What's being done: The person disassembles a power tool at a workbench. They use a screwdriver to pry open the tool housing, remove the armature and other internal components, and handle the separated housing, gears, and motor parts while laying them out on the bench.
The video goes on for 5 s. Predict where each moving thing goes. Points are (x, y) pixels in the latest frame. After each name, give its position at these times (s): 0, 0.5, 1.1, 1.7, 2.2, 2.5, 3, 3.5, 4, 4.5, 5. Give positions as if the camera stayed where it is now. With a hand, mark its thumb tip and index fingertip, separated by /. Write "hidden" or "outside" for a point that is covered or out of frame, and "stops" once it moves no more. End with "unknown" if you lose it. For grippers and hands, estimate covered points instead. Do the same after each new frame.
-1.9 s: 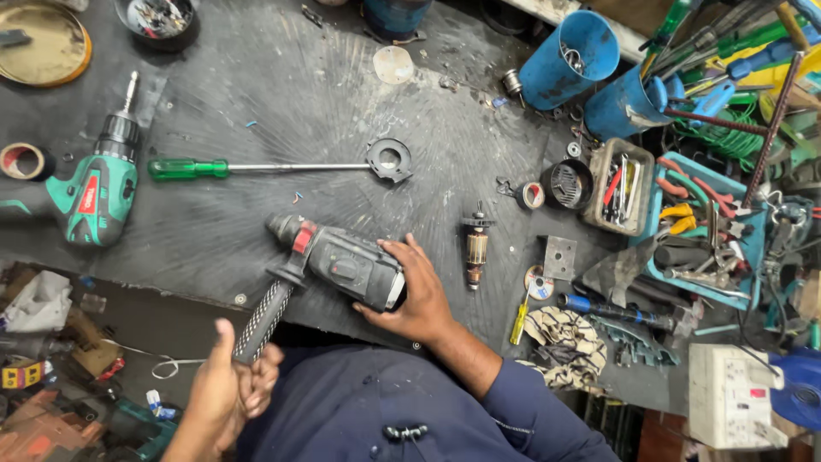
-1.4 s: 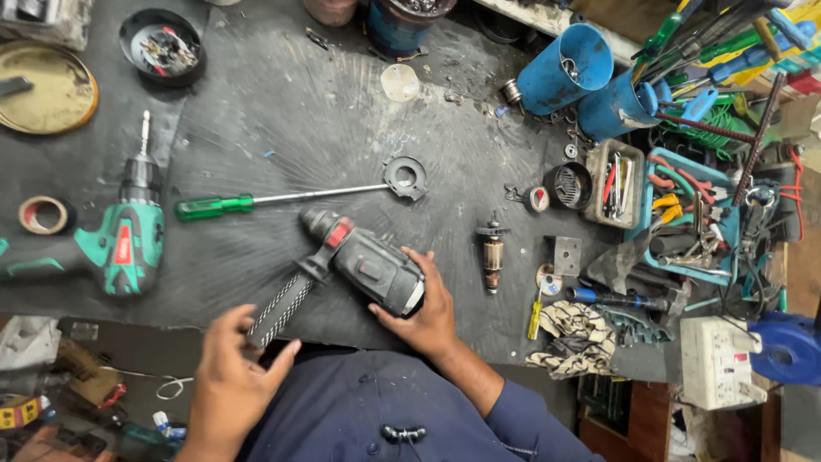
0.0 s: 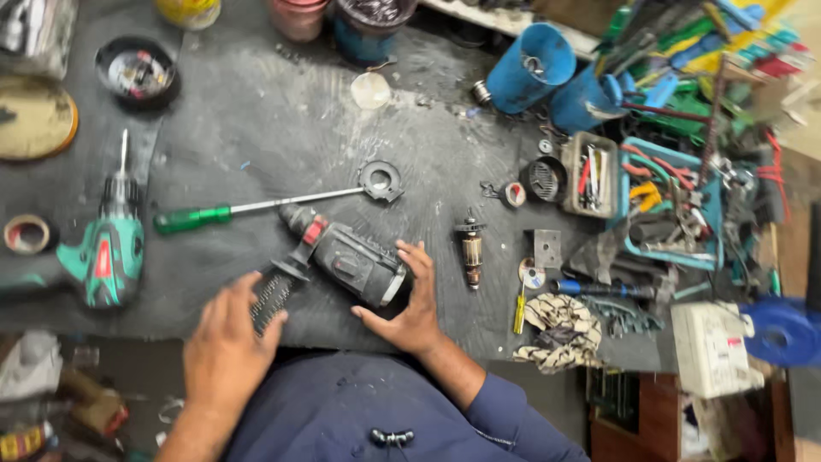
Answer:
grey hammer drill gear housing: (350, 261) (334, 245) (345, 245) (337, 250) (334, 259) (317, 252) (324, 252) (340, 267) (388, 304) (388, 321) (392, 332)
black dotted side handle: (273, 295) (247, 292) (217, 267) stops
grey clamp bracket with red button: (309, 239) (308, 232) (319, 227) (318, 240) (312, 255) (311, 256) (316, 250) (323, 269) (366, 326) (361, 338) (366, 349)
metal clamp band with bolt: hidden hidden hidden hidden hidden hidden hidden hidden (368, 284) (371, 296) (373, 306)
left hand: (279, 316)/(251, 277) (263, 297)/(228, 268) (295, 259)/(287, 237) (319, 269)/(295, 259) (315, 289)/(287, 288) (298, 293)/(297, 265) (309, 283)/(298, 268) (324, 290)/(310, 276) (385, 362)/(342, 267) (374, 366)/(355, 312) (380, 373)/(346, 338)
right hand: (355, 308)/(401, 248) (347, 292)/(339, 234) (364, 290)/(352, 240) (344, 299)/(357, 220) (351, 302)/(352, 228) (324, 292)/(331, 223) (330, 284)/(335, 224) (343, 310)/(351, 234) (376, 335)/(371, 280) (422, 305)/(379, 293) (419, 307)/(400, 300)

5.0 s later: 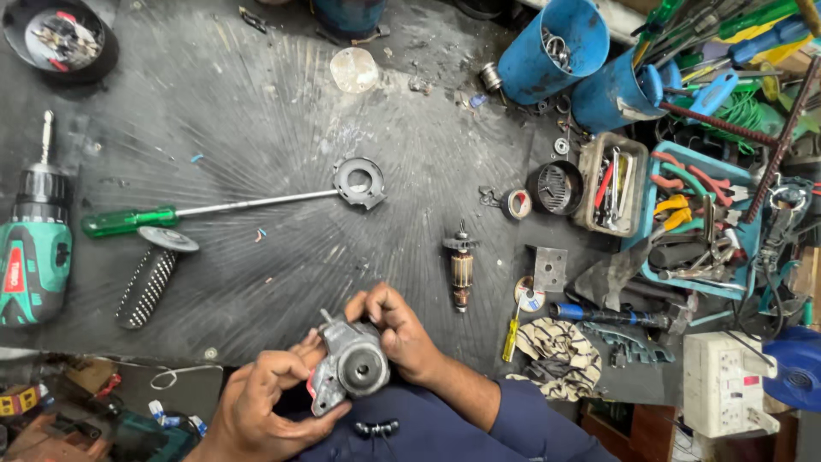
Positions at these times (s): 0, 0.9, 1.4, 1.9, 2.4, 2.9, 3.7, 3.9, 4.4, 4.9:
grey hammer drill gear housing: (359, 363) (353, 375) (355, 356) (363, 319) (356, 293) (347, 280) (345, 269) (344, 263) (336, 270) (347, 261)
grey clamp bracket with red button: (327, 381) (308, 393) (310, 372) (320, 338) (314, 309) (305, 288) (307, 245) (307, 236) (296, 252) (307, 230)
metal clamp band with bolt: (340, 331) (325, 338) (334, 309) (341, 284) (334, 261) (342, 266) (342, 229) (346, 220) (338, 234) (351, 223)
long green-handled screwdriver: (196, 212) (196, 212) (196, 212) (196, 212) (196, 212) (185, 205) (250, 315) (262, 425) (295, 415) (278, 398)
left hand: (343, 405)/(305, 368) (341, 338)/(325, 355) (346, 303)/(323, 328) (71, 243)/(33, 245) (196, 273)/(194, 251) (255, 187)/(254, 176) (232, 362)/(244, 363) (221, 408)/(223, 387) (258, 388)/(256, 380) (230, 398)/(231, 384)
right hand: (391, 341)/(375, 322) (339, 404)/(343, 313) (337, 387)/(350, 304) (343, 366)/(355, 264) (339, 339)/(351, 249) (324, 318)/(344, 238) (371, 219)/(320, 236) (372, 212)/(320, 225) (368, 220)/(315, 227) (380, 214)/(324, 236)

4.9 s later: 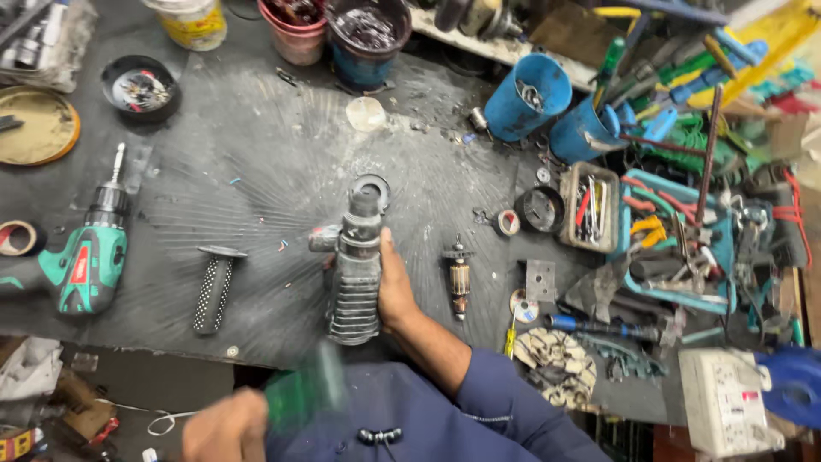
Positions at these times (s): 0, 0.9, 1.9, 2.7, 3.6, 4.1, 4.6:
grey hammer drill gear housing: (357, 272) (358, 287) (376, 331) (379, 333) (378, 318) stops
grey clamp bracket with red button: (325, 239) (324, 244) (408, 152) stops
metal clamp band with bolt: (361, 239) (365, 249) (371, 312) (361, 328) (361, 313) (366, 319) (387, 344)
long green-handled screwdriver: (293, 395) (278, 321) (296, 229) stops
left hand: (249, 395)/(249, 384) (257, 376)/(250, 367) (293, 310)/(292, 291) (335, 326)/(341, 309) (315, 298)/(318, 292) (386, 365)/(359, 300) (386, 351)/(353, 329)
right hand: (386, 231)/(337, 250) (383, 246)/(343, 254) (387, 280)/(351, 331) (387, 310)/(359, 323) (423, 303)/(362, 295) (414, 354)/(368, 286) (406, 341)/(381, 301)

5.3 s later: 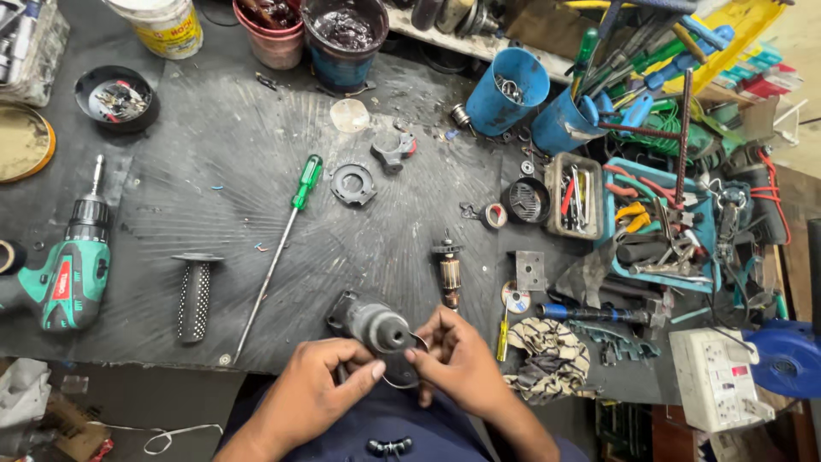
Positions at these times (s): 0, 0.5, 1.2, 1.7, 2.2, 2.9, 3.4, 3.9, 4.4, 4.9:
black dotted side handle: (195, 299) (195, 299) (195, 299) (195, 299) (195, 299) (210, 286) (157, 307) (169, 333) (166, 369) (196, 407)
metal clamp band with bolt: (403, 363) (501, 342) (320, 341) (272, 358) (256, 376) (248, 341) (247, 334) (244, 345) (242, 375) hidden
left hand: (381, 373)/(372, 369) (348, 358)/(350, 351) (272, 357)/(269, 341) (232, 371)/(244, 357) (224, 380)/(231, 367) (230, 302)/(190, 267) (138, 322)/(181, 288) (162, 361)/(191, 303) (162, 398)/(189, 344) outside/(177, 381)
right hand: (411, 358)/(422, 343) (510, 323)/(513, 338) (341, 318)/(324, 304) (287, 332)/(266, 318) (242, 399)/(237, 337) (251, 355)/(249, 329) (250, 351)/(252, 325) (246, 363)/(250, 336) (245, 392)/(249, 365) (254, 383)/(242, 358)

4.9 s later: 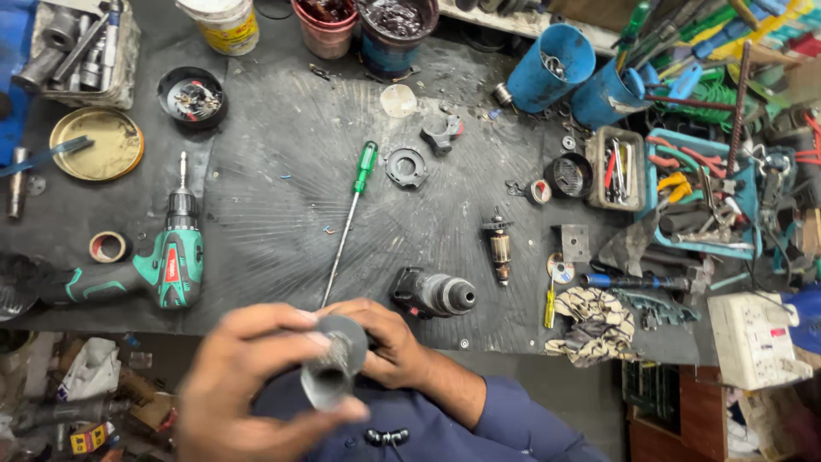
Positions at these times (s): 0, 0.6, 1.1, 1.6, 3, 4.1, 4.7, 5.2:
black dotted side handle: (331, 363) (354, 378) (252, 359) (243, 380) (282, 397) (317, 390) (309, 390) (313, 377)
metal clamp band with bolt: hidden hidden (343, 352) (348, 360) (385, 358) stops
left hand: (359, 409)/(317, 342) (365, 403)/(364, 371) (208, 359)/(216, 341) (179, 422)/(178, 351) (188, 405)/(207, 381) (249, 389)/(250, 354) (269, 438)/(261, 360) (215, 325)/(214, 301)
right hand: (343, 348)/(332, 327) (352, 373)/(342, 343) (345, 361)/(337, 340) (352, 371)/(344, 349) (390, 371)/(385, 347) (391, 374)/(390, 349) stops

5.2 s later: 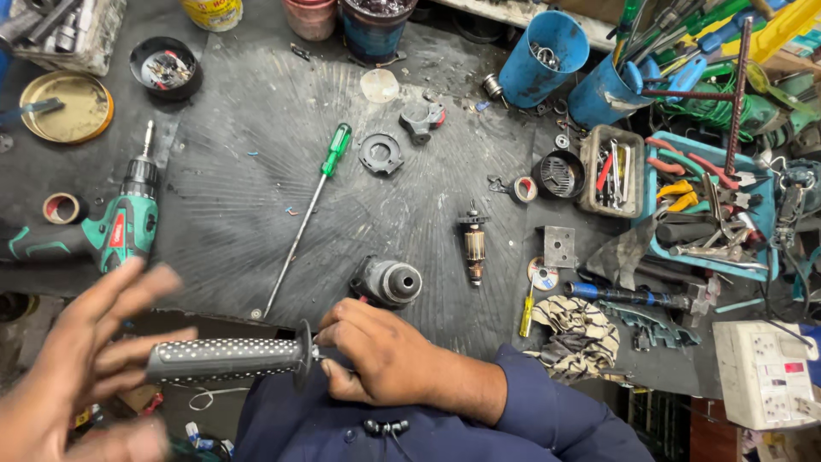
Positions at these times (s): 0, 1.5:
black dotted side handle: (233, 358) (416, 161)
left hand: (147, 295)/(158, 273) (219, 373)/(238, 330)
right hand: (325, 368)/(323, 342) (478, 210)/(459, 216)

